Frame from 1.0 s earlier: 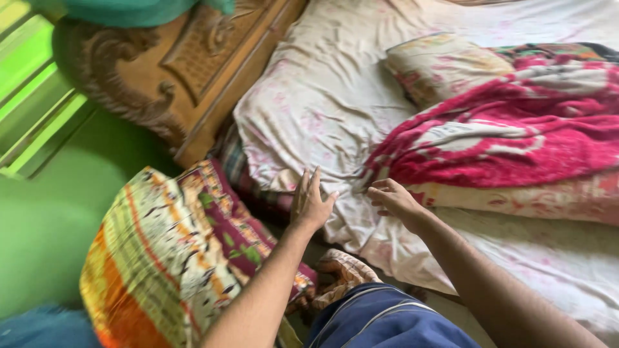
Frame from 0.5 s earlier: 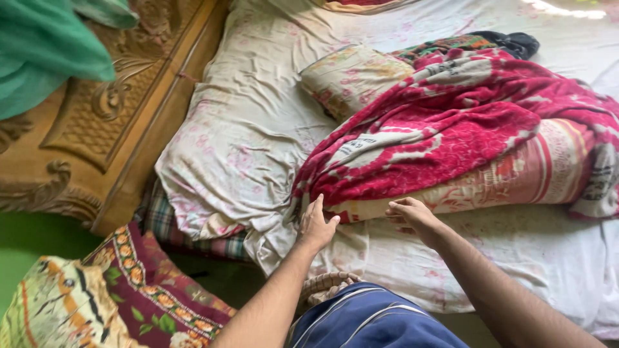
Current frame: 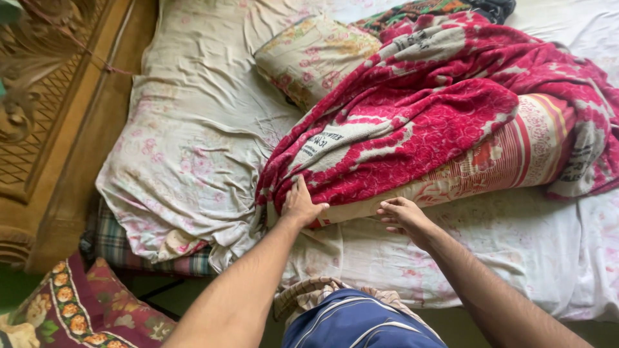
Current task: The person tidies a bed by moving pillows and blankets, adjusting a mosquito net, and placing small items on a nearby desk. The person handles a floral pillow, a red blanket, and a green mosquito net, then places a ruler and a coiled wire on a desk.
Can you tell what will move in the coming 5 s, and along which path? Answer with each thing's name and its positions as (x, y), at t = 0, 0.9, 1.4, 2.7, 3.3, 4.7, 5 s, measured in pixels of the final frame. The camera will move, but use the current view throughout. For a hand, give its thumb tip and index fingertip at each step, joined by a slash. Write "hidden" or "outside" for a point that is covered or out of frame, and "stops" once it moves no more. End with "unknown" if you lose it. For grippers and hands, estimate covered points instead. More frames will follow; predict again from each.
red and white fleece blanket: (426, 111) (434, 112) (507, 111) (530, 156) (507, 190) outside outside
left hand: (327, 207)/(298, 173) (387, 158)/(389, 170) (392, 152)/(410, 148) (574, 284)/(534, 272) (523, 226)/(526, 221) unknown
right hand: (385, 204)/(383, 205) (369, 189)/(381, 179) (513, 144)/(493, 120) outside/(606, 156) (539, 273)/(508, 238) outside unknown

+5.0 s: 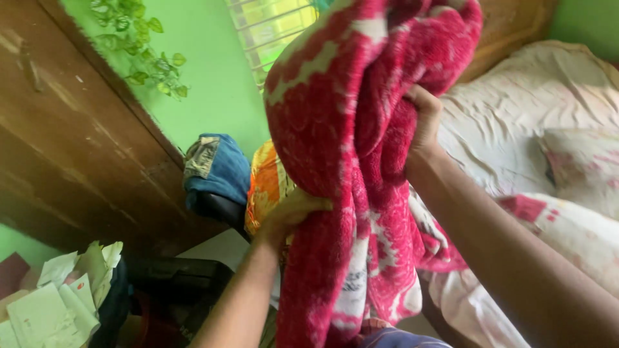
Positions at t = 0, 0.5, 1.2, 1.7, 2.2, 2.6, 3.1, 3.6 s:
red and white fleece blanket: (353, 164) (319, 150) (306, 208) (363, 203) stops
left hand: (333, 203)/(336, 170) (261, 86)/(273, 85) (289, 174)/(267, 151) (336, 155)/(333, 134) (484, 193)/(489, 170) (580, 225)/(595, 206) (608, 250)/(613, 227) (591, 266)/(594, 217)
right hand: (406, 90)/(382, 80) (290, 10)/(279, 14) (318, 188)/(313, 176) (378, 179)/(379, 168) (556, 230)/(567, 227) outside outside outside

